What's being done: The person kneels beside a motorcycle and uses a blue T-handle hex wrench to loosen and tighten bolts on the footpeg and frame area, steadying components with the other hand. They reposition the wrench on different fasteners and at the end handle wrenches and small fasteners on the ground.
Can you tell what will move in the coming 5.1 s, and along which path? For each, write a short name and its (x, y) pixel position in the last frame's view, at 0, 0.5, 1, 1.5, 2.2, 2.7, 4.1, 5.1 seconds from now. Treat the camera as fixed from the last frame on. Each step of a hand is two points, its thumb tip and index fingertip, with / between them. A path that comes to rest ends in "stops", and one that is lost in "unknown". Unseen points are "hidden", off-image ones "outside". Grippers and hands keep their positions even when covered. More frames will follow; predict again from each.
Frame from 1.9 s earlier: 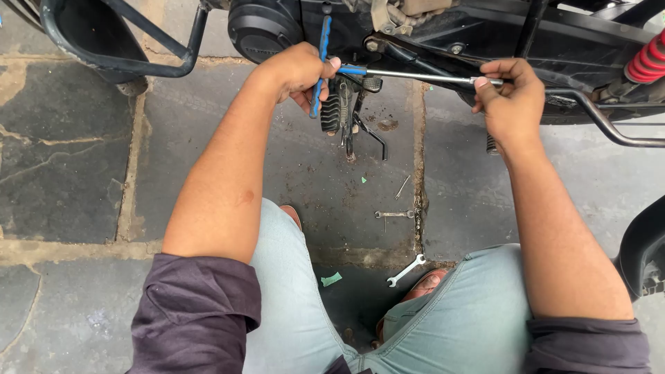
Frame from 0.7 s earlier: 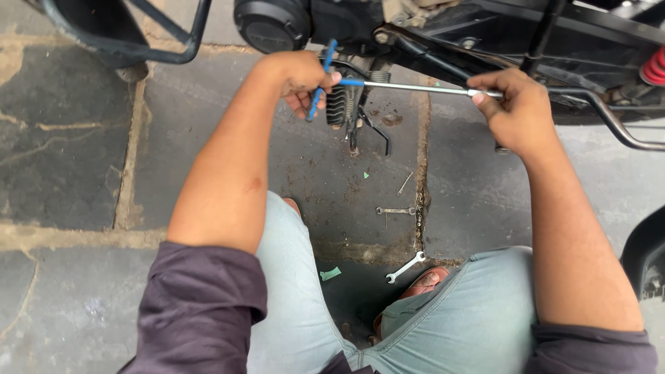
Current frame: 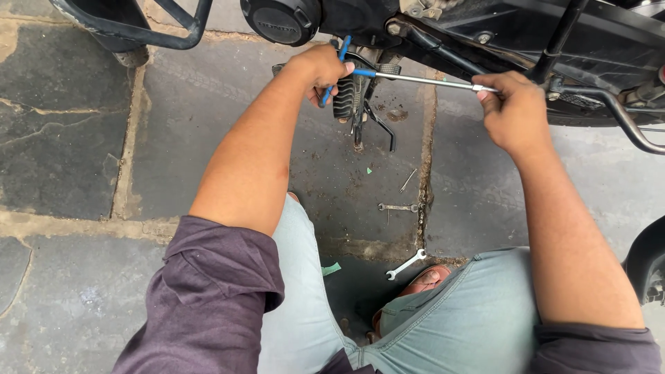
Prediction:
blue T-handle wrench: (409, 79) (402, 93) (387, 104) (408, 83) (418, 92) (419, 92) (427, 131) (417, 102)
left hand: (353, 65)/(336, 84) (350, 67)/(327, 85) (348, 71)/(324, 67) (349, 77)/(330, 93) (358, 27)/(348, 54) (325, 38)/(322, 49) (297, 65)/(298, 76) (312, 73)/(290, 73)
right hand: (480, 92)/(477, 79) (462, 121)/(458, 110) (430, 139)/(436, 131) (464, 93)/(466, 85) (425, 106)/(434, 100) (429, 107)/(431, 95) (442, 139)/(444, 135) (428, 111)/(431, 105)

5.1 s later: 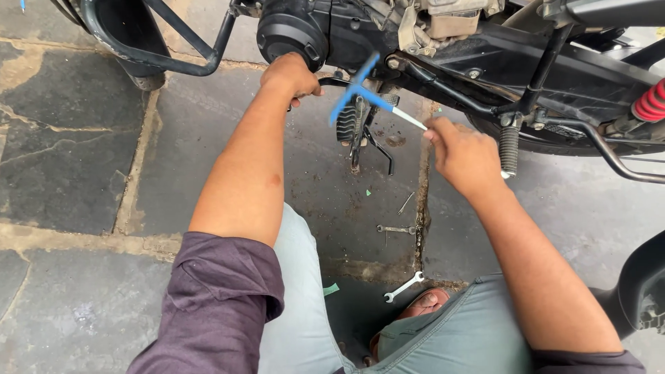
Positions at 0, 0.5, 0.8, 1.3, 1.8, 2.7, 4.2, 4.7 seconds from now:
blue T-handle wrench: (418, 124) (405, 150) (411, 151) (427, 138) (495, 194) (484, 181) (480, 102) (456, 123)
large silver open-ended spanner: (403, 287) (403, 287) (403, 287) (403, 287) (403, 287) (409, 227) (395, 69) (394, 69)
left hand: (321, 94)/(301, 94) (327, 93)/(304, 90) (305, 86)/(291, 96) (305, 108)/(291, 94) (402, 241)/(397, 235) (396, 236)/(399, 229) (389, 83)/(387, 74) (390, 95)/(392, 76)
right hand: (427, 132)/(430, 127) (409, 152)/(411, 148) (414, 153)/(416, 149) (431, 144)/(432, 137) (508, 193)/(491, 189) (499, 189)/(489, 180) (492, 129)/(493, 121) (448, 151)/(446, 143)

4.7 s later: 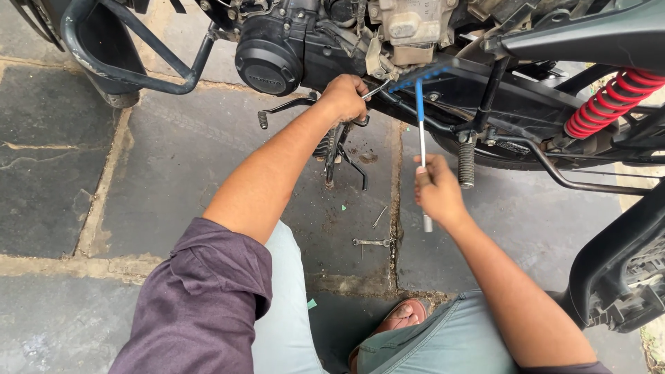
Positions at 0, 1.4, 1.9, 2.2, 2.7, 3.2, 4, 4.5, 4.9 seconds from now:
blue T-handle wrench: (423, 145) (396, 157) (395, 156) (397, 157) (412, 160) (434, 159) (440, 161) (433, 158) (445, 162)
large silver open-ended spanner: (367, 96) (382, 108) (385, 106) (391, 110) (370, 105) (396, 111) (386, 122) (382, 116) (396, 117)
left hand: (363, 118)/(365, 101) (389, 113)/(381, 114) (385, 118)/(381, 106) (390, 121)/(386, 112) (385, 108)/(364, 113) (402, 113)/(389, 115) (395, 124)/(386, 120) (386, 118)/(377, 110) (402, 119)/(393, 111)
right hand: (417, 171)/(415, 163) (387, 171)/(382, 167) (392, 164)/(384, 161) (391, 166)/(385, 164) (408, 174)/(402, 172) (430, 169)/(434, 151) (447, 181)/(442, 160) (439, 177)/(433, 155) (449, 179)/(444, 158)

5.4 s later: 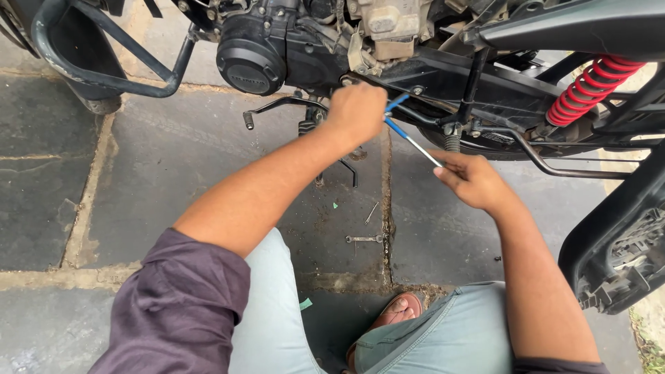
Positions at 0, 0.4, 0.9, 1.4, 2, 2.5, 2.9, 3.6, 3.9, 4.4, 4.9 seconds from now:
blue T-handle wrench: (430, 158) (432, 159) (440, 163) (430, 159) (437, 150) (440, 152) (439, 153) (450, 135) (451, 142) (456, 134) (440, 134)
large silver open-ended spanner: (377, 118) (384, 117) (387, 125) (374, 115) (378, 112) (377, 115) (374, 115) (386, 111) (386, 118) (390, 114) (378, 111)
left hand: (377, 114)/(372, 111) (382, 111)/(383, 110) (394, 128)/(387, 120) (374, 113)/(367, 104) (383, 117)/(376, 110) (383, 124)/(365, 116) (378, 125)/(362, 118) (391, 118)/(372, 115) (387, 126)/(371, 125) (392, 121)/(374, 123) (370, 121)/(362, 121)
right hand: (436, 171)/(429, 151) (439, 174)/(434, 155) (447, 177)/(442, 160) (428, 171)/(422, 151) (442, 167)/(437, 148) (444, 169)/(439, 150) (442, 168)/(437, 148) (457, 147)/(452, 129) (455, 151)/(449, 134) (462, 145)/(456, 129) (447, 143)/(440, 126)

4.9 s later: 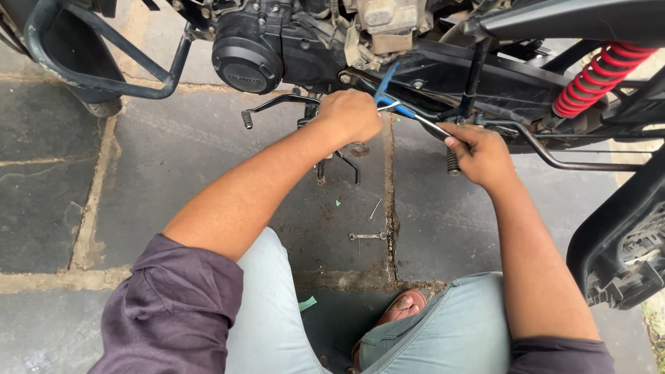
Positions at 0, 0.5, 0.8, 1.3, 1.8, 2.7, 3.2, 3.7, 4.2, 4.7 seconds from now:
blue T-handle wrench: (441, 131) (455, 132) (438, 135) (452, 133) (451, 131) (445, 130) (452, 122) (469, 107) (468, 97) (454, 102)
large silver open-ended spanner: (376, 110) (390, 114) (374, 115) (389, 114) (383, 115) (380, 116) (384, 110) (398, 75) (387, 51) (384, 64)
left hand: (368, 121)/(361, 121) (393, 119)/(376, 123) (370, 122)/(358, 124) (390, 122)/(375, 124) (384, 123)/(368, 128) (382, 122)/(366, 126) (386, 117)/(369, 120) (401, 78)/(387, 95) (390, 56)/(382, 61) (386, 66)/(376, 71)
right hand: (447, 140)/(440, 123) (462, 142)/(455, 125) (443, 143)/(437, 126) (458, 144)/(453, 127) (458, 141)/(452, 124) (454, 139)/(448, 122) (461, 131)/(454, 119) (483, 113)/(474, 106) (479, 113)/(473, 104) (459, 115)/(455, 103)

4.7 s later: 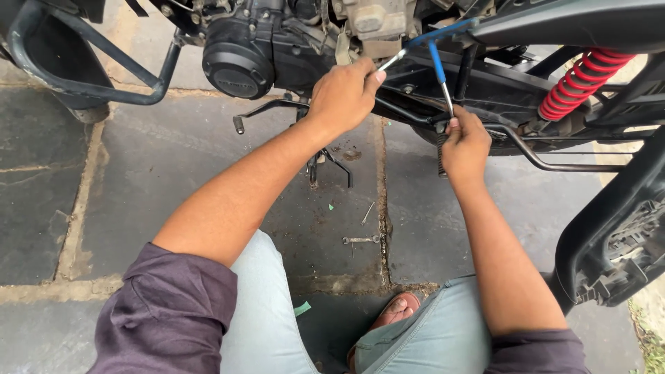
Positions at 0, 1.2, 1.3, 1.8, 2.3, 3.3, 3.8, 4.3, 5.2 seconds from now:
large silver open-ended spanner: (381, 69) (369, 78) (369, 79) (363, 88) (346, 107) (332, 113) (324, 117) (322, 117) (319, 122)
left hand: (383, 70)/(373, 75) (372, 79)/(361, 84) (372, 81)/(360, 86) (365, 88)/(355, 91) (351, 109)/(337, 109) (334, 117)/(323, 115) (326, 124)/(316, 114) (323, 124)/(313, 116) (323, 129)/(312, 119)
right hand: (455, 119)/(451, 108) (459, 127)/(452, 112) (453, 126)/(445, 113) (451, 132)/(442, 120) (456, 132)/(447, 119) (446, 130)/(434, 120) (445, 127)/(434, 118) (456, 126)/(444, 131) (460, 120)/(454, 127)

